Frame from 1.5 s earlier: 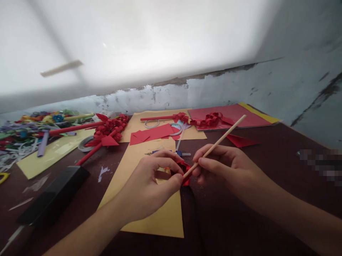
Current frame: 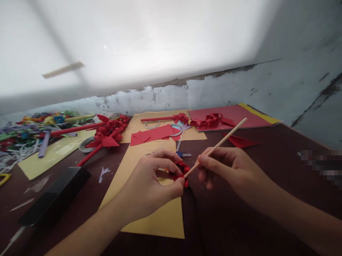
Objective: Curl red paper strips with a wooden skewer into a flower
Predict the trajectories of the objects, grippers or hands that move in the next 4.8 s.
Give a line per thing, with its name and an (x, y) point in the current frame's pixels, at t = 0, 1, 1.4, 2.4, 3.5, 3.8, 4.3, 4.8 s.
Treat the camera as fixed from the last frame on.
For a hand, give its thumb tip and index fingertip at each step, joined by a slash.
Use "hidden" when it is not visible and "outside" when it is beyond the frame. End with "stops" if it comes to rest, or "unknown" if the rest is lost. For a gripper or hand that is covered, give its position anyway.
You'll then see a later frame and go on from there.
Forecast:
wooden skewer: (215, 147) (214, 147) (233, 140) (212, 190) (218, 193) (220, 194) (222, 195) (219, 194)
small red curled paper flower: (181, 170) (181, 170) (181, 168) (185, 168) (187, 168) stops
left hand: (184, 182)/(187, 185) (184, 180)/(185, 180) (182, 169)/(184, 176) (188, 167)/(192, 178) (192, 169)/(197, 180) (190, 168)/(194, 178) (190, 168)/(193, 177) (192, 172)/(193, 175)
right hand: (193, 157)/(198, 174) (192, 156)/(197, 175) (217, 146)/(218, 162) (191, 178)/(191, 174) (195, 178)/(193, 169) (195, 179)/(194, 170) (197, 179)/(196, 171) (197, 179)/(196, 172)

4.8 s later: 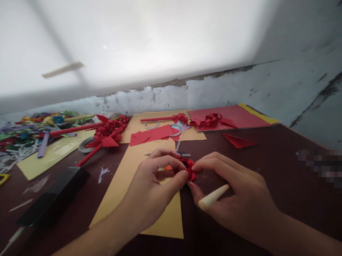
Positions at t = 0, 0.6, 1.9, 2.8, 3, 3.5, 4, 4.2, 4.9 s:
wooden skewer: (216, 194) (245, 136) (216, 150) (218, 148) (216, 148) (200, 133) (195, 132) (184, 136) (190, 136)
small red curled paper flower: (186, 169) (185, 168) (187, 177) (189, 181) (190, 182) (185, 174) (188, 175) stops
left hand: (190, 172)/(191, 175) (182, 174)/(184, 179) (188, 174)/(191, 185) (188, 176)/(192, 191) (188, 176)/(191, 191) (186, 167)/(190, 179) (190, 169)/(192, 182) (189, 170)/(192, 183) (185, 176)/(190, 185)
right hand: (196, 179)/(194, 172) (226, 130)/(217, 156) (200, 144)/(197, 165) (200, 145)/(197, 167) (199, 143)/(196, 165) (185, 181)/(186, 174) (190, 176)/(189, 175) (190, 177)/(189, 175) (194, 173)/(192, 172)

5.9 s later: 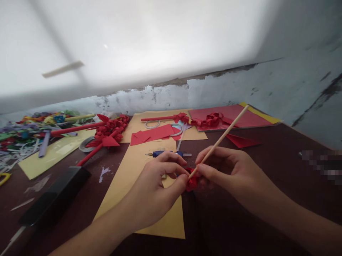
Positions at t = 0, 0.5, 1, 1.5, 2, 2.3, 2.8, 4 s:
wooden skewer: (218, 142) (218, 142) (209, 138) (205, 137) (195, 136) (195, 136) (194, 132) (225, 134)
small red curled paper flower: (191, 179) (191, 179) (190, 179) (189, 175) (191, 177) (191, 176) (187, 171) (187, 173)
left hand: (188, 174)/(192, 188) (188, 175)/(193, 189) (188, 173)/(192, 188) (189, 170)/(191, 182) (190, 172)/(192, 185) (188, 171)/(189, 183) (185, 170)/(191, 181) (186, 180)/(191, 185)
right hand: (191, 169)/(197, 167) (193, 166)/(196, 168) (192, 166)/(196, 165) (190, 178)/(191, 178) (194, 177)/(192, 180) (194, 178)/(193, 179) (195, 182)/(197, 181) (202, 163)/(200, 168)

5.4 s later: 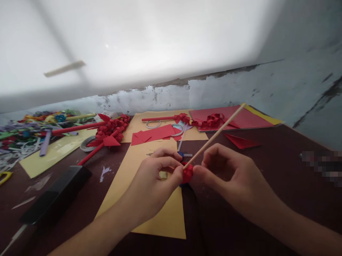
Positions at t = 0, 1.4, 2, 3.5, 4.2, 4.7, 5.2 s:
wooden skewer: (214, 137) (217, 138) (232, 148) (227, 150) (221, 153) stops
small red curled paper flower: (186, 173) (190, 173) (184, 168) (181, 168) (178, 167) stops
left hand: (185, 167)/(188, 180) (190, 171)/(194, 180) (182, 173)/(187, 176) (182, 168)/(189, 181) (180, 170)/(185, 178) stops
right hand: (193, 167)/(201, 169) (197, 176)/(197, 178) (202, 149)/(201, 163) (202, 153)/(197, 162) (198, 157)/(192, 163) (196, 157)/(194, 172) (196, 156)/(194, 172)

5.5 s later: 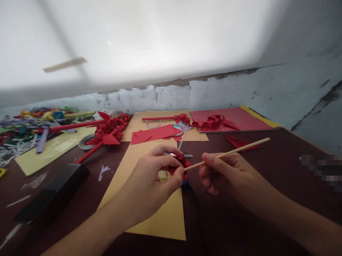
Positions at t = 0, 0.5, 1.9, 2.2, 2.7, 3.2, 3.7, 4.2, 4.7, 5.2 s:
wooden skewer: (227, 154) (227, 154) (225, 155) (224, 155) (225, 156) (227, 156) (227, 156) (228, 155) (227, 155) (249, 149)
left hand: (182, 168)/(186, 176) (182, 168)/(186, 176) (184, 171)/(187, 177) (181, 163)/(187, 177) (182, 167)/(188, 180) (184, 167)/(188, 183) (185, 168)/(186, 183) (185, 168)/(185, 177) (184, 165)/(186, 178) (183, 172)/(191, 171)
right hand: (201, 154)/(199, 176) (201, 155)/(199, 176) (200, 157)/(196, 173) (200, 158)/(195, 174) (198, 159)/(192, 176) (200, 159)/(192, 175) (201, 159)/(191, 174) (200, 162)/(193, 170) (201, 161)/(193, 170) (223, 148)/(221, 166)

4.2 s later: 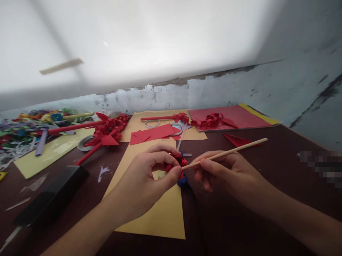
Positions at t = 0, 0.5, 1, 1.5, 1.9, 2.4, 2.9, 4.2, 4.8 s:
wooden skewer: (224, 154) (224, 153) (245, 146) (215, 147) (225, 177) (238, 191) (249, 205) (245, 188) (262, 128)
small red curled paper flower: (178, 166) (179, 165) (178, 163) (180, 163) (189, 168) (189, 167) (190, 167) (190, 167) (184, 164)
left hand: (182, 167)/(182, 176) (181, 164)/(183, 178) (180, 171)/(188, 170) (181, 163)/(189, 170) (193, 169)/(201, 176) (196, 172)/(202, 174) (196, 174)/(203, 172) (193, 171)/(198, 171) (187, 171)/(193, 170)
right hand: (197, 160)/(190, 169) (197, 159)/(190, 169) (219, 146)/(218, 165) (209, 165)/(208, 182) (193, 177)/(198, 173) (194, 178)/(198, 169) (198, 175)/(198, 168) (197, 176)/(200, 171) (240, 123)/(230, 145)

